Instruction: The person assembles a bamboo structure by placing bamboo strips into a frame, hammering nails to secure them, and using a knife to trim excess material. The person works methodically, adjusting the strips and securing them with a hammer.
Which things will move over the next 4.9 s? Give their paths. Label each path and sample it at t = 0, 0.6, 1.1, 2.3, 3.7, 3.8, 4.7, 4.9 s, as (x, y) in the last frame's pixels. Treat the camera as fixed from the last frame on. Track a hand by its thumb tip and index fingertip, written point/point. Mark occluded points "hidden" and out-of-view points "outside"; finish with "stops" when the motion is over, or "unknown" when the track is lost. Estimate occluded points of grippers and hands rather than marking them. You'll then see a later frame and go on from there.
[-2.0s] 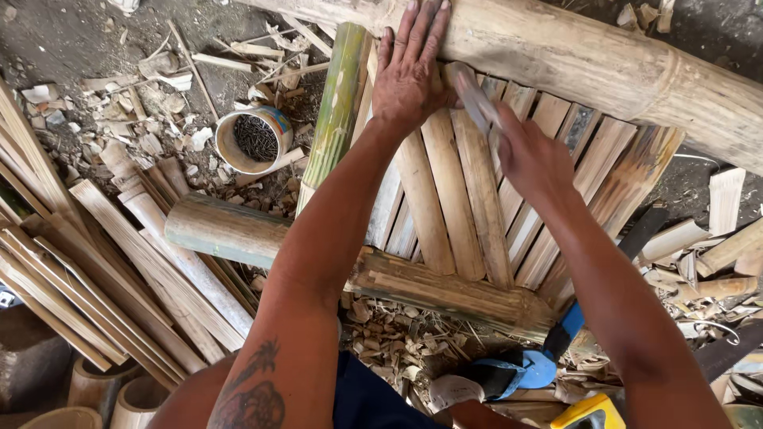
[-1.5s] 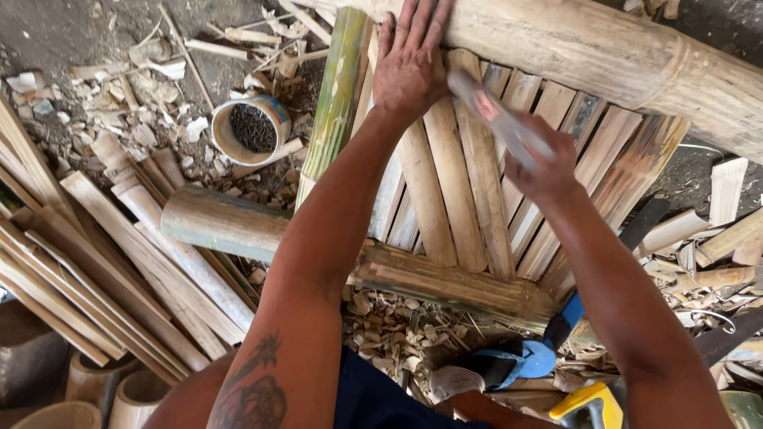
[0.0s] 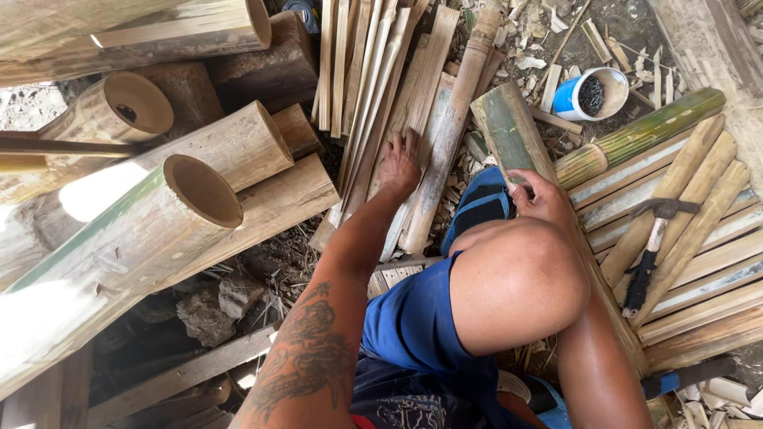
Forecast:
long knife with blue handle: (703, 372) (703, 372) (703, 372) outside (670, 395) (683, 399) (699, 315) (703, 322)
green-streaked bamboo strip: (415, 107) (612, 93) outside (675, 416) (658, 398) (665, 393) (726, 309) (718, 313)
left hand: (414, 161)/(409, 128) (504, 105)/(516, 90) (762, 226)/outside (637, 398)/(639, 387) (630, 389)/(630, 375) (647, 388)/(645, 371) (687, 272)/(708, 289) (679, 305)/(704, 338)
right hand: (510, 185)/(510, 169) (621, 193)/(641, 168) (700, 322)/(735, 322) outside outside (658, 428)/outside (675, 356)/(691, 366) (682, 358)/(694, 368)

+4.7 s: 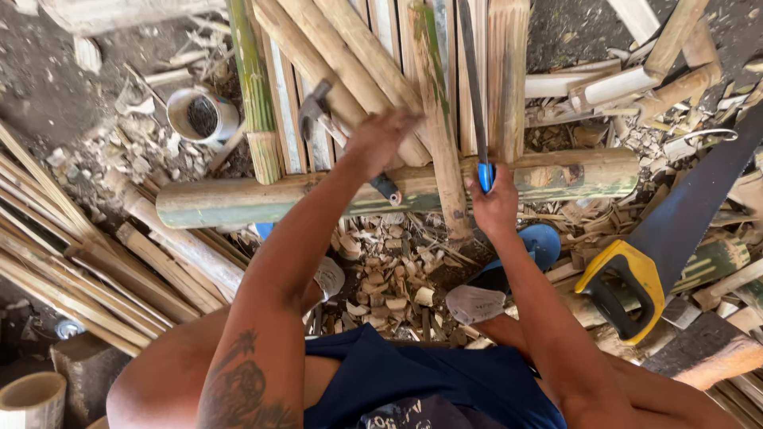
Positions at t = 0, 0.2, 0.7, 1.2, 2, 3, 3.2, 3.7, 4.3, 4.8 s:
long knife with blue handle: (477, 101) (484, 101) (482, 94) (499, 88) (509, 91) (572, 177) (572, 175) (579, 164) (644, 186) (590, 210)
green-streaked bamboo strip: (438, 119) (440, 126) (416, 87) (424, 89) (430, 91) (429, 92) (429, 90) (429, 86) (541, 208) (532, 208)
left hand: (388, 141)/(414, 127) (424, 156)/(462, 147) (413, 105)/(444, 95) (416, 102)/(445, 87) (428, 120)/(464, 102) (438, 145)/(472, 125) (438, 143)/(470, 125) (441, 146)/(473, 126) (515, 236)/(518, 209) (513, 240)/(506, 229)
right hand: (471, 181)/(487, 170) (473, 178)/(488, 169) (483, 167)/(498, 155) (491, 167)/(506, 155) (494, 167)/(509, 155) (619, 196)/(616, 186) (617, 189)/(610, 180) (629, 170)/(603, 159) (595, 248)/(615, 238) (566, 242)/(593, 232)

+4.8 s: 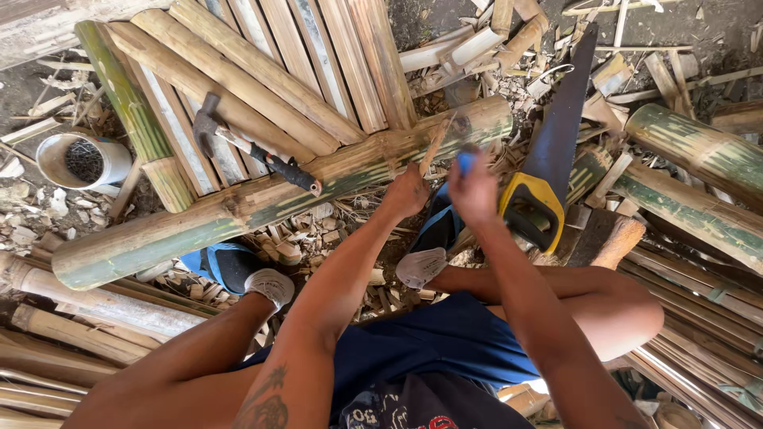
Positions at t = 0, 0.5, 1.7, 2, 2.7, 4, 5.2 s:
long knife with blue handle: (463, 125) (460, 116) (434, 112) (443, 110) (436, 111) (452, 177) (434, 111)
green-streaked bamboo strip: (432, 153) (430, 171) (367, 143) (305, 63) (305, 73) (366, 94) (324, 139)
left hand: (427, 185)/(418, 179) (419, 203)/(412, 175) (381, 145)/(379, 117) (323, 92)/(350, 75) (320, 97)/(344, 87) (336, 101)/(354, 89) (391, 150)/(395, 136)
right hand: (461, 165)/(478, 149) (461, 160)/(478, 151) (438, 167)/(457, 152) (434, 172)/(452, 160) (426, 178)/(440, 160) (478, 239)/(484, 203) (453, 150)/(468, 139)

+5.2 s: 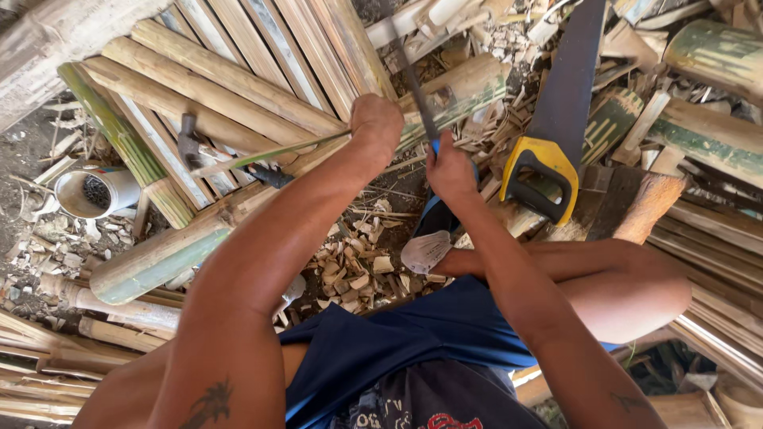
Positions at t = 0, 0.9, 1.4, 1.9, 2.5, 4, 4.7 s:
claw hammer: (232, 164) (232, 164) (232, 164) (232, 164) (232, 164) (217, 163) (215, 170)
long knife with blue handle: (417, 95) (453, 46) stops
green-streaked bamboo strip: (298, 147) (287, 80) (273, 82) (277, 79) (280, 77) (293, 72) (293, 72)
left hand: (370, 148)/(373, 132) (284, 90)/(277, 45) (250, 73)/(203, 33) (243, 69)/(219, 32) (240, 72)/(217, 33) (79, 180)/(79, 179) (104, 191)/(94, 192)
right hand: (436, 140)/(452, 124) (341, 121)/(342, 88) (337, 125)/(339, 100) (340, 123)/(340, 97) (339, 124)/(339, 98) (245, 185)/(242, 152) (246, 186)/(238, 156)

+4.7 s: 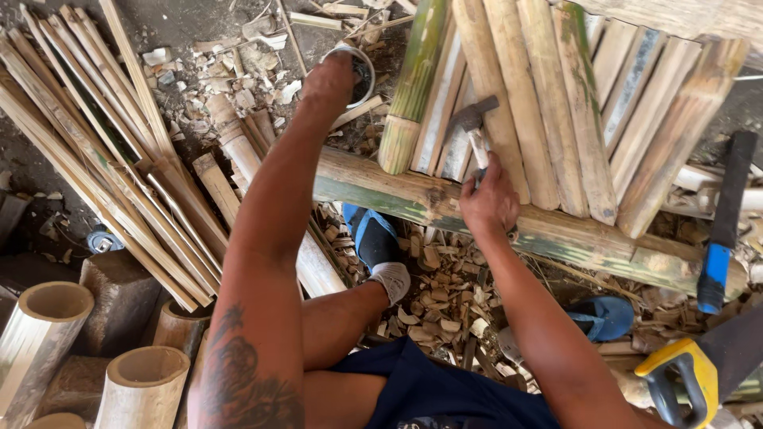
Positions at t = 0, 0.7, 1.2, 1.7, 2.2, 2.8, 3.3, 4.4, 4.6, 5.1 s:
claw hammer: (480, 151) (664, 272) (669, 269) (678, 256) (672, 240) (682, 233) (686, 230) (687, 222) (674, 226) (542, 183)
left hand: (352, 74)/(340, 66) (622, 199)/(634, 193) (621, 213)/(632, 204) (621, 217)/(623, 211) (619, 218)/(621, 210) (616, 220)/(651, 174) (607, 207)/(648, 186) (603, 192)/(632, 184) (603, 191)/(633, 183) (486, 120)/(498, 109)
right hand: (473, 177)/(495, 150) (660, 294)/(664, 286) (678, 298)/(709, 268) (685, 290)/(724, 252) (681, 279)/(713, 234) (692, 273)/(722, 225) (704, 278)/(724, 228) (691, 271)/(717, 223) (681, 271)/(699, 223) (545, 207)/(563, 172)

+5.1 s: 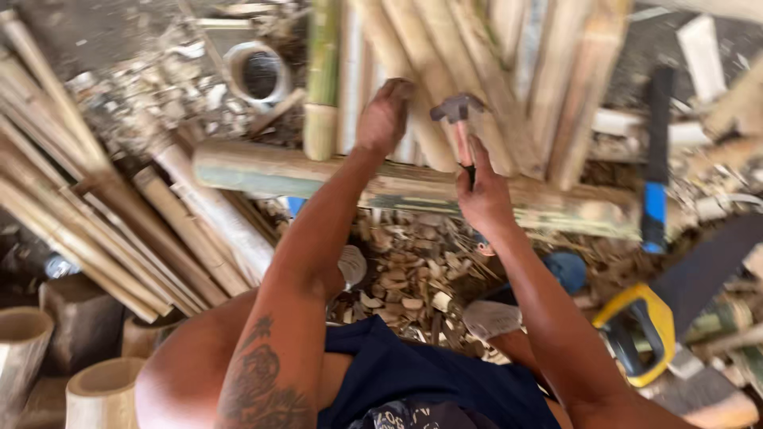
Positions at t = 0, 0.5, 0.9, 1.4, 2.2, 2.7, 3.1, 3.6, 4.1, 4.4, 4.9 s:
claw hammer: (465, 153) (373, 137) (384, 134) (397, 133) (503, 37) (508, 11) (502, 15) outside outside outside (488, 31)
left hand: (401, 98)/(410, 86) (270, 88)/(267, 88) (268, 85)/(265, 85) (278, 71)/(275, 63) outside outside outside outside outside (472, 28)/outside (463, 27)/outside
right hand: (462, 172)/(473, 137) (373, 158)/(378, 135) (379, 157)/(387, 132) (393, 153)/(402, 131) (507, 69)/(514, 21) (516, 48)/outside (514, 53)/outside (513, 37)/outside (519, 27)/outside (532, 35)/outside (514, 39)/(500, 6)

